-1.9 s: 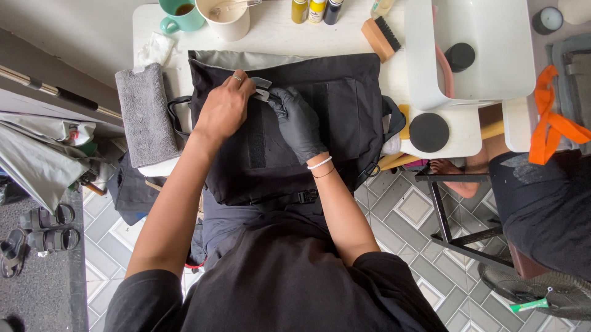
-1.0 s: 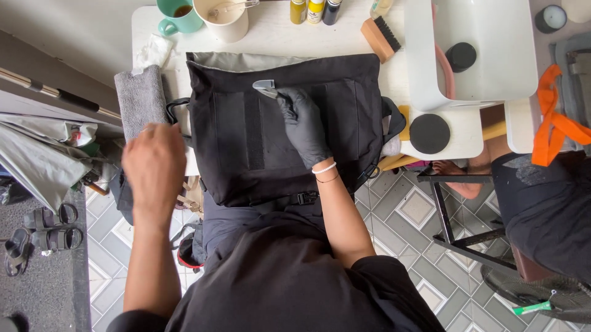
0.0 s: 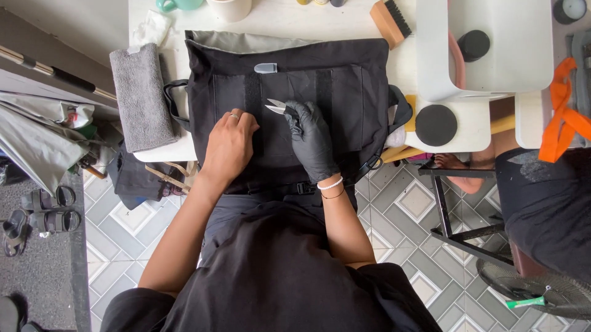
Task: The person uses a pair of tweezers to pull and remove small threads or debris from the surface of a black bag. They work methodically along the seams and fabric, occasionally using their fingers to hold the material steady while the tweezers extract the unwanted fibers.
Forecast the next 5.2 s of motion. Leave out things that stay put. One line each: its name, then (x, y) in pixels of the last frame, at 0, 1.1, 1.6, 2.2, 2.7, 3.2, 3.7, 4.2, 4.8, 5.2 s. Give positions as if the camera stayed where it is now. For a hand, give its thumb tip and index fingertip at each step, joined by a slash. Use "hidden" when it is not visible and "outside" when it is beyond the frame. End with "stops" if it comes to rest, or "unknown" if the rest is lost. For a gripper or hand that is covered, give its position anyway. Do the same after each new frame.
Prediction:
small metal snips (tweezers) with black handle: (284, 110) (273, 90) (267, 86) (285, 78) (335, 76) (357, 94) (346, 97) (331, 91) (327, 85) (338, 85)
left hand: (257, 125)/(250, 127) (255, 82)/(252, 86) (256, 84)/(252, 87) (184, 114)/(180, 119) (119, 162)/(98, 154) (310, 93)/(317, 79) (306, 75)/(312, 79) (316, 74)/(310, 76) (299, 79)/(312, 76) (310, 78)/(305, 80)
right hand: (288, 114)/(287, 104) (275, 94)/(280, 83) (271, 90)/(269, 78) (292, 85)/(289, 73) (341, 88)/(337, 72) (361, 100)/(364, 91) (350, 106)/(351, 95) (338, 100)/(338, 88) (329, 93)/(333, 84) (336, 92)/(343, 80)

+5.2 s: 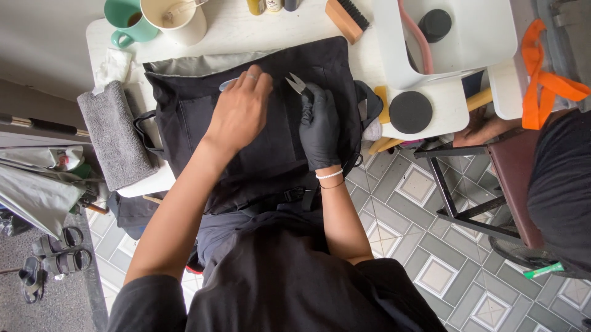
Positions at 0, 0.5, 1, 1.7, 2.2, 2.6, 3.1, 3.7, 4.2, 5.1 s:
small metal snips (tweezers) with black handle: (302, 89) (311, 85) (315, 87) (298, 94) (297, 89) (292, 90) (307, 78) (306, 81) (298, 93) (287, 88)
left hand: (268, 88)/(264, 90) (110, 205)/(97, 202) (287, 87)/(292, 83) (280, 77)/(278, 81) (282, 77)/(277, 83) (271, 85)/(281, 84) (142, 230)/(124, 222) (281, 83)/(280, 84) (275, 80)/(271, 84) (275, 83)/(272, 85)
right hand: (301, 96)/(305, 82) (316, 91)/(316, 84) (319, 93)/(321, 88) (303, 102)/(309, 84) (301, 97)/(304, 91) (294, 89)/(293, 92) (309, 80)/(312, 77) (308, 83)/(312, 77) (296, 98)/(305, 91) (291, 90)/(299, 83)

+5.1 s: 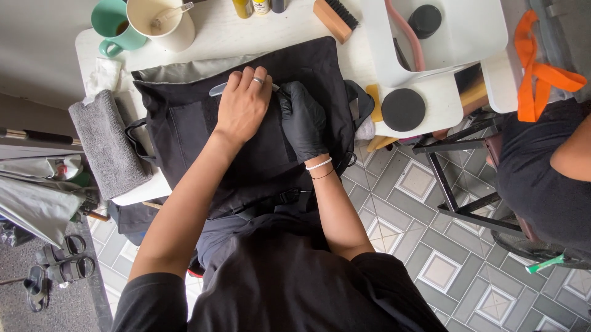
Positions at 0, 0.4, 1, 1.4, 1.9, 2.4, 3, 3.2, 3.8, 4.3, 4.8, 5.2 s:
small metal snips (tweezers) with black handle: (278, 89) (308, 68) (318, 73) (319, 72) (310, 85) (303, 101) (296, 101) (295, 101) (301, 83) (297, 92) (294, 95) (289, 103)
left hand: (265, 85)/(262, 87) (148, 165)/(145, 175) (239, 124)/(243, 113) (283, 93)/(283, 96) (280, 90)/(276, 92) (275, 87)/(277, 92) (263, 96)/(278, 81) (270, 94)/(278, 89) (110, 206)/(104, 217) (234, 133)/(233, 124) (270, 94)/(268, 95) (262, 88)/(259, 95)
right hand: (281, 91)/(290, 84) (313, 79)/(315, 74) (322, 82)/(323, 77) (323, 77)/(325, 74) (314, 94)/(316, 87) (308, 109)/(310, 102) (299, 106)/(303, 103) (296, 103)/(296, 99) (302, 90)/(307, 86) (299, 97)/(303, 90) (294, 101)/(300, 93) (294, 109)/(297, 102)

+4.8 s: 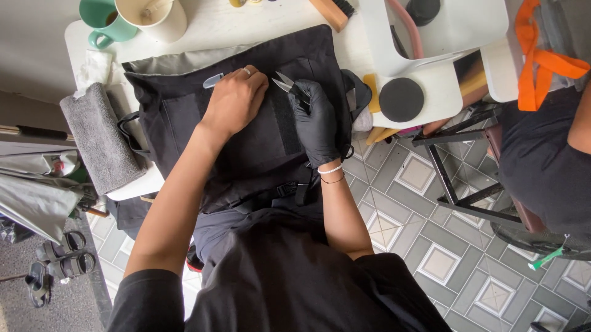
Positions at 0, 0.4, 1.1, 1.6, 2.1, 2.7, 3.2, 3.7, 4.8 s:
small metal snips (tweezers) with black handle: (289, 87) (283, 94) (290, 79) (299, 77) (304, 97) (290, 117) (284, 114) (303, 97) (297, 101)
left hand: (265, 86)/(262, 87) (256, 80)/(254, 87) (226, 124)/(217, 131) (159, 204)/(154, 202) (274, 114)/(274, 107) (266, 102)/(262, 110) (269, 108)/(266, 109) (128, 230)/(97, 228) (220, 111)/(191, 81)
right hand: (289, 92)/(295, 85) (289, 101)/(292, 93) (296, 89)/(296, 83) (306, 88)/(305, 83) (305, 103)/(310, 96) (291, 123)/(296, 115) (285, 118)/(288, 116) (309, 107)/(307, 103) (302, 110)/(304, 104)

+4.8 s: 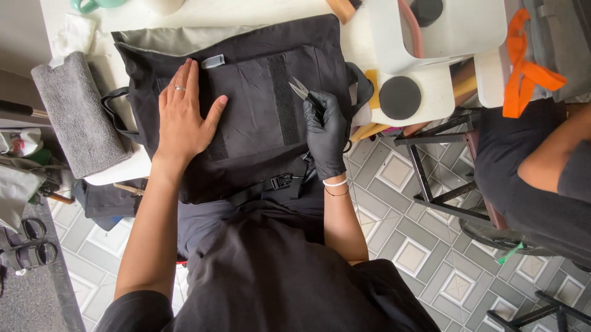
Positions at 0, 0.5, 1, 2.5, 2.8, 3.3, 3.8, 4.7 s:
small metal snips (tweezers) with black handle: (304, 93) (301, 80) (303, 61) (257, 42) (254, 42) (252, 43) (299, 11) (296, 13)
left hand: (223, 97)/(194, 63) (245, 45)/(237, 20) (248, 57)/(246, 57) (272, 42)/(270, 36) (271, 43)/(269, 41) (271, 44)/(269, 42) (255, 12)/(258, 19) (255, 19)/(258, 30)
right hand: (308, 103)/(311, 97) (306, 92)/(308, 84) (311, 67)/(310, 52) (294, 37)/(285, 26) (288, 35)/(281, 27) (291, 18)/(287, 16) (309, 18)/(304, 13) (307, 21)/(302, 15)

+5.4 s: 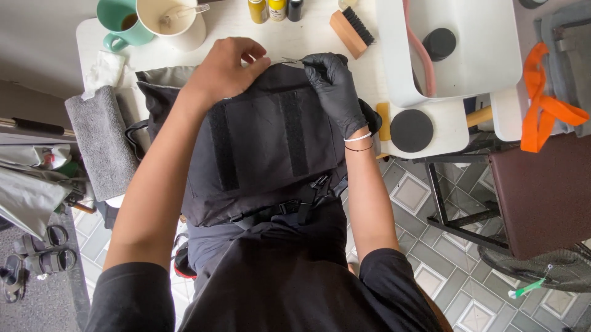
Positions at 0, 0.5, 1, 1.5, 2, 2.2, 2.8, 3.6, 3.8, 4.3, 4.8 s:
small metal snips (tweezers) with black handle: (298, 63) (270, 75) (265, 77) (265, 77) (266, 75) (278, 74) (289, 86) (299, 61) (299, 59) (298, 60) (309, 51)
left hand: (268, 59)/(264, 60) (278, 82)/(277, 81) (279, 81)/(274, 75) (279, 79)/(276, 76) (279, 83)/(276, 70) (261, 84)/(275, 63) (274, 90)/(276, 85) (270, 94)/(279, 95) (261, 96)/(261, 101) (70, 235)/(11, 230) (283, 83)/(264, 75)
right hand: (307, 68)/(305, 61) (306, 67)/(300, 60) (298, 71)/(292, 64) (293, 75)/(290, 67) (298, 71)/(294, 67) (295, 77)/(291, 70) (289, 87)/(283, 76) (308, 64)/(304, 55) (307, 63)/(303, 56) (307, 65)/(304, 56) (316, 58)/(314, 49)

